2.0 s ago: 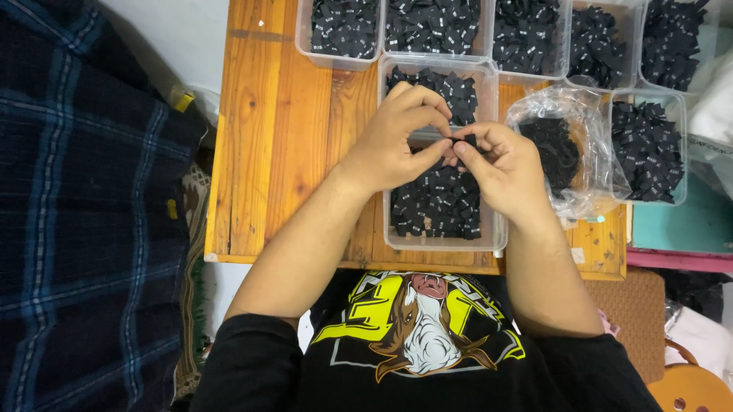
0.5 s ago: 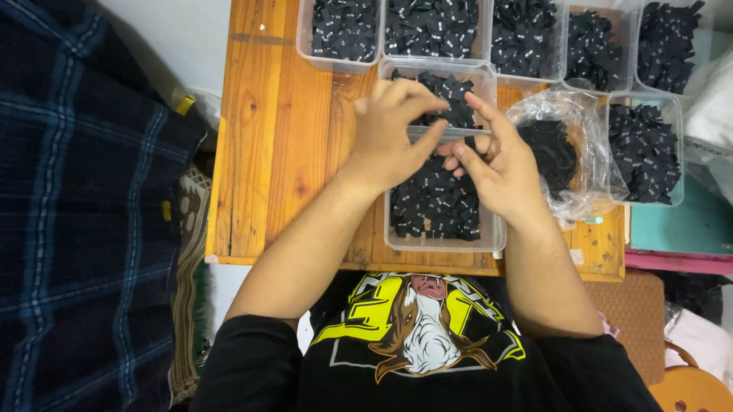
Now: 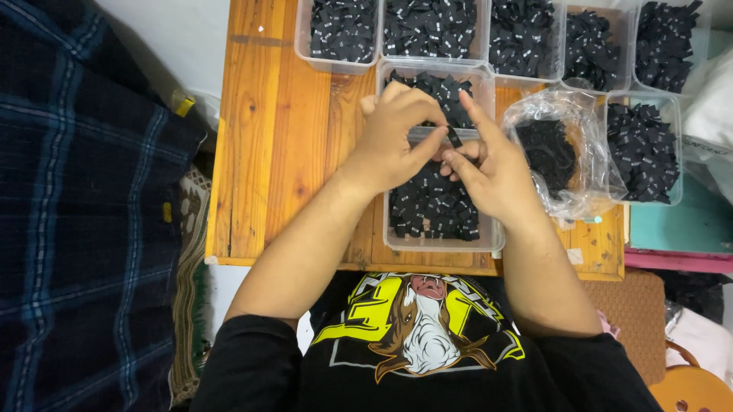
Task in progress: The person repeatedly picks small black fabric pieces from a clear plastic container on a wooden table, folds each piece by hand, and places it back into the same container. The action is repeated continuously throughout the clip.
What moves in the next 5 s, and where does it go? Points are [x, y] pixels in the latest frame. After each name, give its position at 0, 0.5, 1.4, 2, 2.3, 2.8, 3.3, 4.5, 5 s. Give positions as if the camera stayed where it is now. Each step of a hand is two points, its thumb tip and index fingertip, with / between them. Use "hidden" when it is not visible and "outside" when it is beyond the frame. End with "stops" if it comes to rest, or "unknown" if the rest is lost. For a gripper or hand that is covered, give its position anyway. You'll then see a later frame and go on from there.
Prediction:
left hand: [448, 130]/[448, 131] [454, 142]/[447, 140] [458, 139]/[453, 142] [483, 164]/[464, 149] [478, 163]/[459, 155] [433, 115]/[439, 105] [438, 121]/[443, 115] unknown
right hand: [450, 155]/[466, 91] [460, 140]/[501, 77] [461, 139]/[496, 77] [481, 127]/[483, 75] [479, 134]/[479, 83] [470, 134]/[468, 137] [484, 142]/[494, 144] [431, 211]/[429, 178] [444, 222]/[434, 187]

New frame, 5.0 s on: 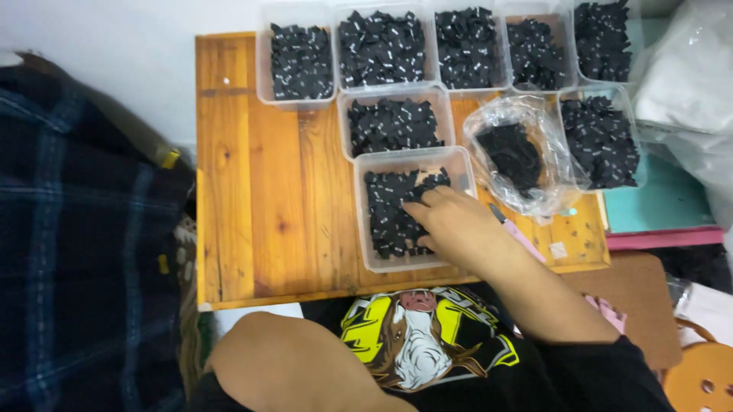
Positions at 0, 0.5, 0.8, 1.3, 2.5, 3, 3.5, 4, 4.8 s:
left hand: [362, 411]/outside [446, 324]/[451, 336] [404, 181]/[405, 170] [397, 157]/[398, 160] [387, 142]/[389, 141] [412, 163]/[406, 160] [369, 136]/[376, 125] [363, 134]/[375, 128] [401, 169]/[397, 167]
right hand: [425, 242]/[411, 209] [416, 214]/[419, 214] [422, 177]/[421, 170] [414, 177]/[414, 169] [417, 167]/[419, 147] [419, 165]/[422, 146] [400, 235]/[390, 198] [403, 217]/[396, 208] [403, 186]/[416, 185]

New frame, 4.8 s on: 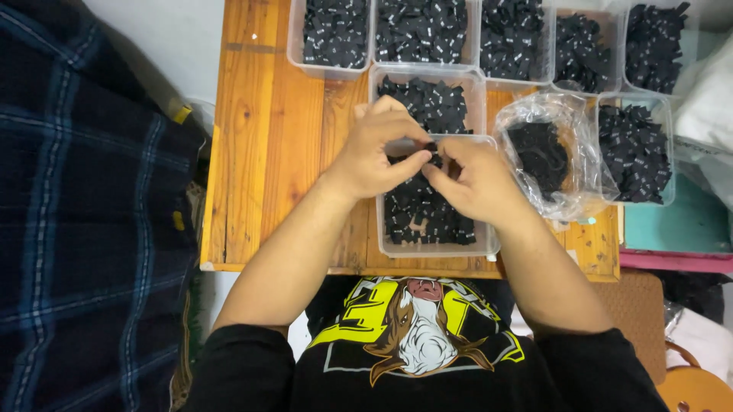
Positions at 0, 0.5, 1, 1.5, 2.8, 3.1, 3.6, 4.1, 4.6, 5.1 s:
bunch of black fabric labels: [434, 154] [429, 160] [427, 169] [442, 143] stops
left hand: [433, 148]/[429, 145] [423, 129]/[424, 134] [414, 118]/[419, 115] [421, 128]/[422, 133] [414, 124]/[410, 132] [426, 137]/[419, 138] [419, 133]/[414, 139] [422, 132]/[422, 128] [423, 134]/[417, 137] [420, 125]/[417, 120]
right hand: [427, 167]/[441, 168] [423, 169]/[432, 170] [419, 179]/[424, 174] [436, 150]/[446, 158] [444, 142]/[455, 159] [444, 138]/[451, 155] [445, 138]/[451, 155] [443, 138]/[451, 154] [440, 143]/[455, 159] [439, 139]/[449, 155]

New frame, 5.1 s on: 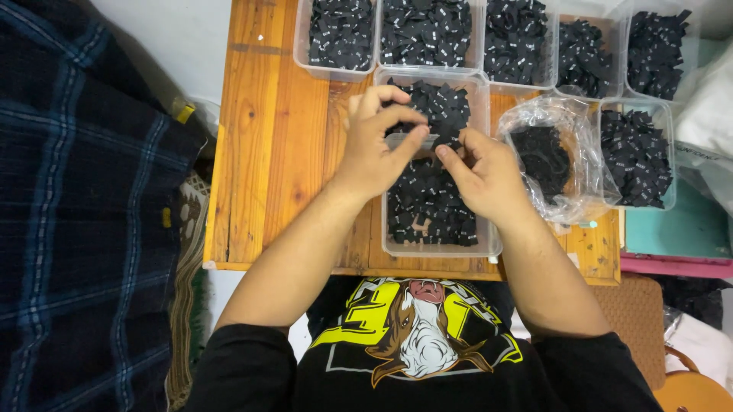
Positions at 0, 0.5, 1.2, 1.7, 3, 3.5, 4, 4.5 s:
left hand: [425, 128]/[422, 123] [433, 147]/[431, 147] [435, 148]/[428, 148] [428, 138]/[421, 142] [430, 142]/[426, 140] [429, 136]/[432, 126] [432, 143]/[429, 141] [438, 149]/[442, 132]
right hand: [444, 142]/[453, 158] [441, 145]/[454, 158] [440, 146]/[448, 159] [442, 149]/[449, 160] [443, 155]/[454, 164] [438, 160]/[451, 165] stops

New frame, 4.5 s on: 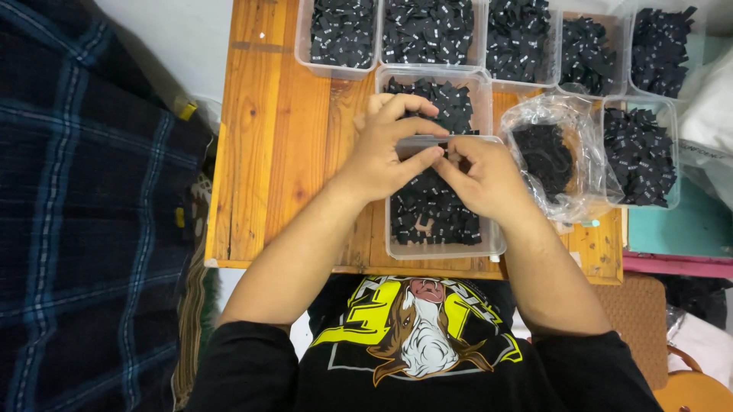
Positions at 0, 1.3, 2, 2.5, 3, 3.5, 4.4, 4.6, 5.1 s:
left hand: [439, 147]/[443, 130] [429, 138]/[433, 133] [430, 136]/[427, 138] [433, 141]/[429, 141] [421, 128]/[422, 140] [432, 147]/[425, 151] [435, 143]/[429, 143] [417, 128]/[413, 129] [400, 111]/[402, 115]
right hand: [437, 159]/[451, 168] [444, 150]/[442, 148] [443, 153]/[441, 146] [449, 144]/[454, 131] [463, 133]/[468, 104] [444, 147]/[443, 134] [536, 120]/[515, 136] [546, 126]/[541, 139] [553, 142]/[558, 122]

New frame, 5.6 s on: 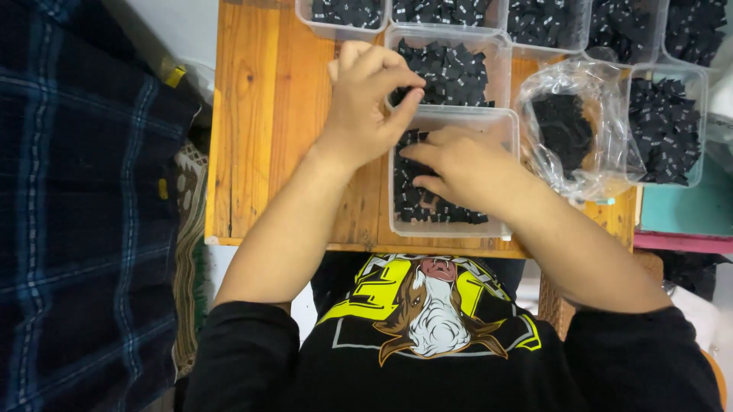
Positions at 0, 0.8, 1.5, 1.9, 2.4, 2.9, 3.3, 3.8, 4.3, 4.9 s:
left hand: [418, 87]/[420, 89] [441, 130]/[430, 123] [439, 120]/[432, 122] [439, 122]/[425, 133] [447, 126]/[440, 128] [439, 117]/[432, 119] [439, 112]/[433, 121] [438, 119]/[436, 130] [442, 126]/[431, 122] [415, 93]/[423, 75]
right hand: [419, 181]/[406, 155] [453, 130]/[449, 125] [455, 129]/[456, 128] [461, 126]/[458, 129] [450, 132]/[454, 135] [451, 130]/[455, 133] [452, 129]/[457, 129] [447, 132]/[448, 127] [448, 127]/[447, 127] [435, 173]/[436, 147]

